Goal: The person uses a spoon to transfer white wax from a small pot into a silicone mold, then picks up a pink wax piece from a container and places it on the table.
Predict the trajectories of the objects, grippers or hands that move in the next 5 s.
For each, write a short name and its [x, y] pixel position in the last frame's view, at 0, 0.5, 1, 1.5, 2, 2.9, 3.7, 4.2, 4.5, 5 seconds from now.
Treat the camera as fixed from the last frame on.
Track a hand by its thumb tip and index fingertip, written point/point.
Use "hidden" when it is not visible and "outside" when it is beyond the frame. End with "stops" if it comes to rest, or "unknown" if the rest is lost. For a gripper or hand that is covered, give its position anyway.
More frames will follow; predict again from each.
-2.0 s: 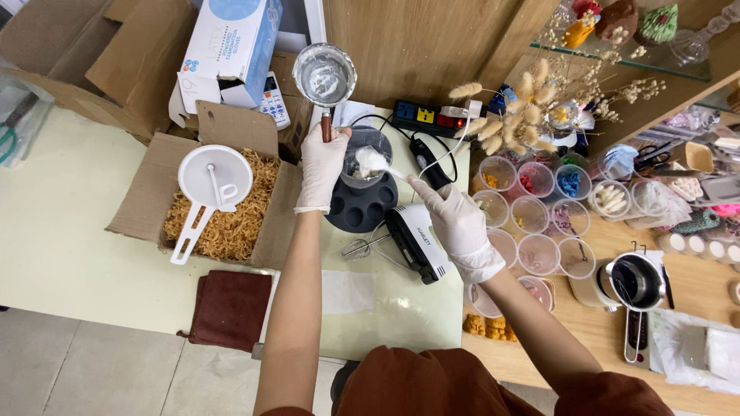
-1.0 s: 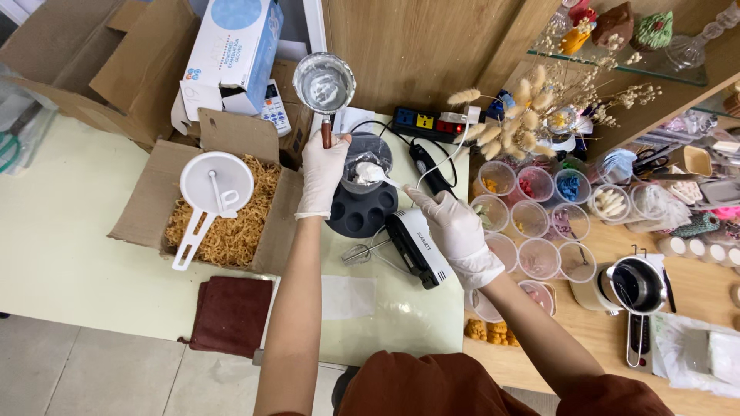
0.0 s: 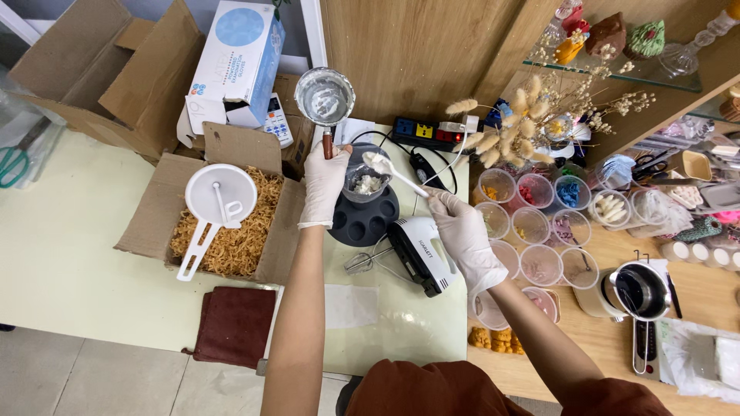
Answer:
small metal pot with wooden handle: [325, 97] [326, 99] [326, 95] [328, 98] [333, 102] [337, 105] [368, 165] [375, 170] [374, 170] [371, 165]
long white plastic spoon: [407, 183] [403, 188] [401, 191] [404, 194] [409, 193] [438, 165] [423, 162] [417, 191] [419, 197] [406, 184]
left hand: [351, 147]/[340, 158] [351, 146]/[341, 156] [350, 148]/[341, 157] [352, 147]/[340, 159] [353, 151]/[342, 162] [335, 157]/[335, 159] [360, 212]/[347, 212] [367, 220]/[351, 219] [366, 223]/[352, 218] [365, 227]/[362, 217]
right hand: [431, 202]/[427, 191] [426, 209]/[419, 192] [424, 211]/[416, 193] [426, 212]/[420, 195] [428, 212]/[423, 198] [469, 188]/[465, 171] [465, 180]/[438, 148] [446, 213]/[430, 191] [443, 206]/[434, 192] [456, 211]/[429, 177]

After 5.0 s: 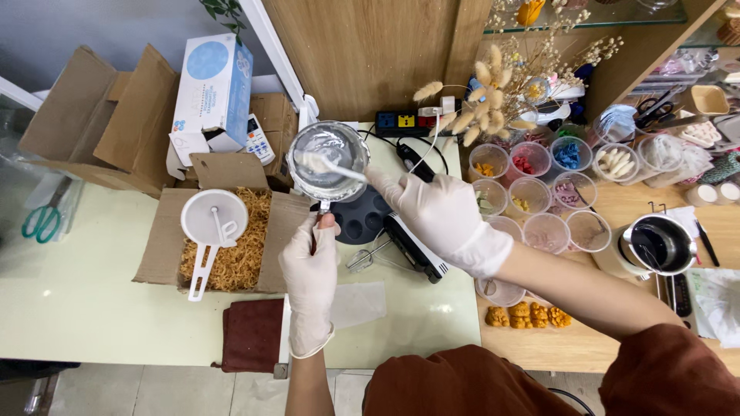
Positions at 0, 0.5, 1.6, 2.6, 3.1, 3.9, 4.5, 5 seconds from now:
small metal pot with wooden handle: [328, 163] [330, 167] [322, 170] [327, 167] [317, 160] [327, 182] [332, 192] [313, 272]
long white plastic spoon: [354, 174] [363, 183] [365, 188] [353, 202] [356, 193] [343, 185] [345, 223] [385, 238]
left hand: [333, 223]/[332, 213] [333, 226]/[328, 218] [330, 224]/[322, 219] [335, 220]/[329, 218] [331, 213]/[327, 210] [331, 236]/[332, 242] [335, 247]/[346, 259] [319, 320]/[329, 334]
right hand: [410, 191]/[373, 163] [431, 187]/[380, 156] [409, 205]/[385, 180] [383, 218]/[370, 197] [386, 209]/[370, 209] [381, 200]/[361, 177] [407, 229]/[365, 201] [422, 246]/[412, 248]

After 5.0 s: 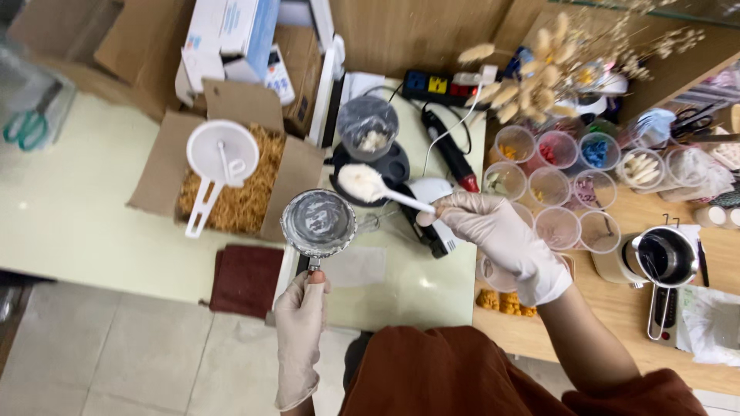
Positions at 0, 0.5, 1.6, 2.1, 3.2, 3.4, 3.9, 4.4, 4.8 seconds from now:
small metal pot with wooden handle: [319, 224] [338, 269] [349, 264] stops
long white plastic spoon: [405, 200] [426, 217] [452, 169] [356, 102] [333, 41] [330, 42] [343, 43] [331, 45] [330, 51]
thin metal spoon: [496, 261] [496, 261] [496, 261] hidden [408, 98] [400, 95] [402, 97] [408, 106] [406, 112]
left hand: [319, 273]/[327, 289] [342, 310]/[345, 310] [437, 184]/[450, 162] [356, 112]/[354, 94] [325, 3]/[332, 11] [324, 4]/[332, 15] [341, 14]/[347, 28] [322, 17]/[332, 31] [320, 25]/[330, 36]
right hand: [444, 215]/[432, 216] [457, 241]/[441, 235] [532, 225]/[517, 194] [498, 265]/[493, 259] [435, 104]/[450, 106] [428, 105]/[443, 105] [436, 114]/[433, 110] [433, 120]/[429, 111] [434, 127]/[426, 116]

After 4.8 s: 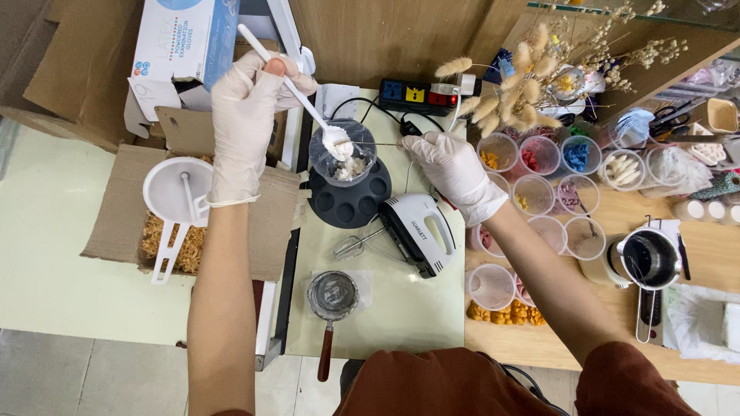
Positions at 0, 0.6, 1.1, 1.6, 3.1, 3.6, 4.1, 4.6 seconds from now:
long white plastic spoon: [293, 88] [287, 81] [297, 85] [291, 84] [271, 168] [273, 179] [280, 189] [275, 187]
thin metal spoon: [383, 143] [385, 142] [386, 138] [392, 159] [375, 175] [363, 176] [372, 166] [379, 162]
left hand: [279, 60]/[292, 71] [274, 55]/[288, 64] [286, 60]/[299, 70] [276, 61]/[289, 64] [171, 183]/[237, 197] [180, 205]/[246, 212] [210, 203]/[266, 208] [202, 211]/[260, 210]
right hand: [413, 154]/[405, 143] [422, 155]/[410, 144] [416, 147]/[406, 134] [428, 174]/[411, 160] [398, 200]/[401, 203] [379, 204]/[383, 198] [391, 193]/[396, 192] [396, 191]/[397, 186]

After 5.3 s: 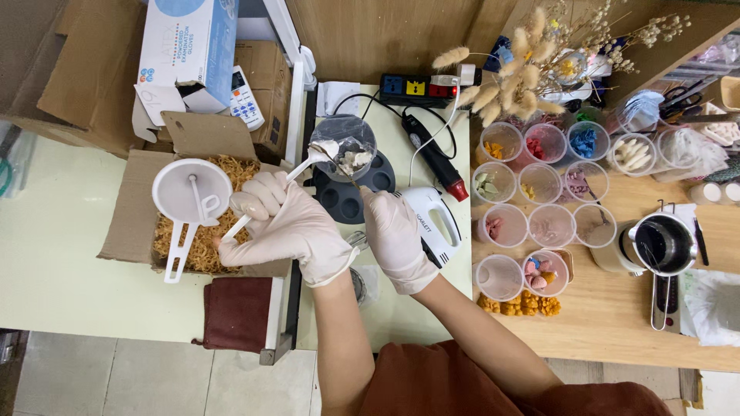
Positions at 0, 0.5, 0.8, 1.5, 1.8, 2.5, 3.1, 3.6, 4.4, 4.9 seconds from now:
long white plastic spoon: [275, 188] [281, 190] [282, 192] [287, 190] [288, 193] [286, 195] [284, 191] [279, 192] [267, 196] [246, 201]
thin metal spoon: [348, 173] [362, 168] [361, 169] [360, 174] [359, 179] [376, 159] [368, 169] [367, 169] [380, 159] [378, 187]
left hand: [214, 233]/[258, 222] [226, 229]/[264, 222] [225, 236]/[265, 225] [230, 230]/[277, 222] [234, 227]/[278, 221] [227, 227]/[269, 225] [224, 237]/[265, 224] [218, 251]/[259, 225] [197, 239]/[249, 230] [173, 249]/[231, 237]
right hand: [367, 205]/[364, 195] [379, 198]/[375, 185] [379, 196]/[376, 185] [384, 206]/[376, 186] [385, 207]/[378, 190] [390, 191]/[386, 178] [388, 205]/[384, 187] [385, 200]/[380, 184] [394, 184]/[398, 183] [393, 202]/[397, 211]

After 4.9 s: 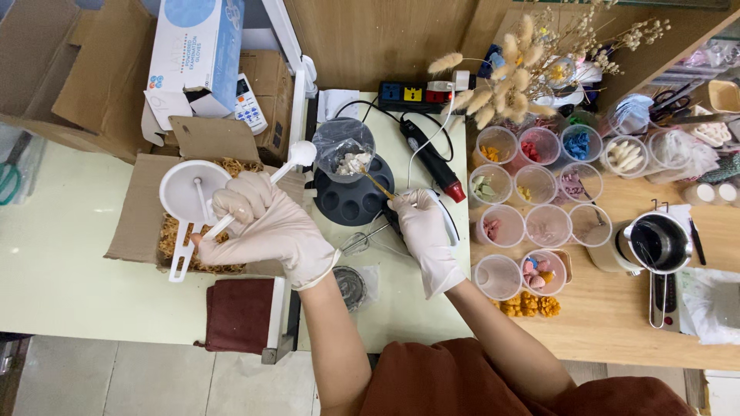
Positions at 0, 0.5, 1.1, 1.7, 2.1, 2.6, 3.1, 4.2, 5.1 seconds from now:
long white plastic spoon: [257, 191] [263, 192] [262, 201] [257, 209] [259, 210] [259, 212] [363, 227] [495, 257] [498, 262]
thin metal spoon: [379, 186] [388, 189] [364, 177] [364, 192] [370, 184] [374, 189] [515, 271] [512, 268] [501, 272]
left hand: [189, 233]/[242, 224] [197, 234]/[247, 229] [195, 248]/[245, 240] [182, 263]/[236, 251] [186, 263]/[241, 252] [188, 262]/[242, 251] [320, 230]/[362, 250] [511, 266]/[512, 254] [347, 325]/[354, 322]
right hand: [394, 200]/[398, 208] [408, 204]/[411, 212] [393, 219]/[376, 183] [399, 229]/[381, 196] [388, 225]/[380, 193] [393, 229]/[386, 206] [541, 282]/[538, 279] [536, 283]/[531, 275] [595, 304]/[597, 295]

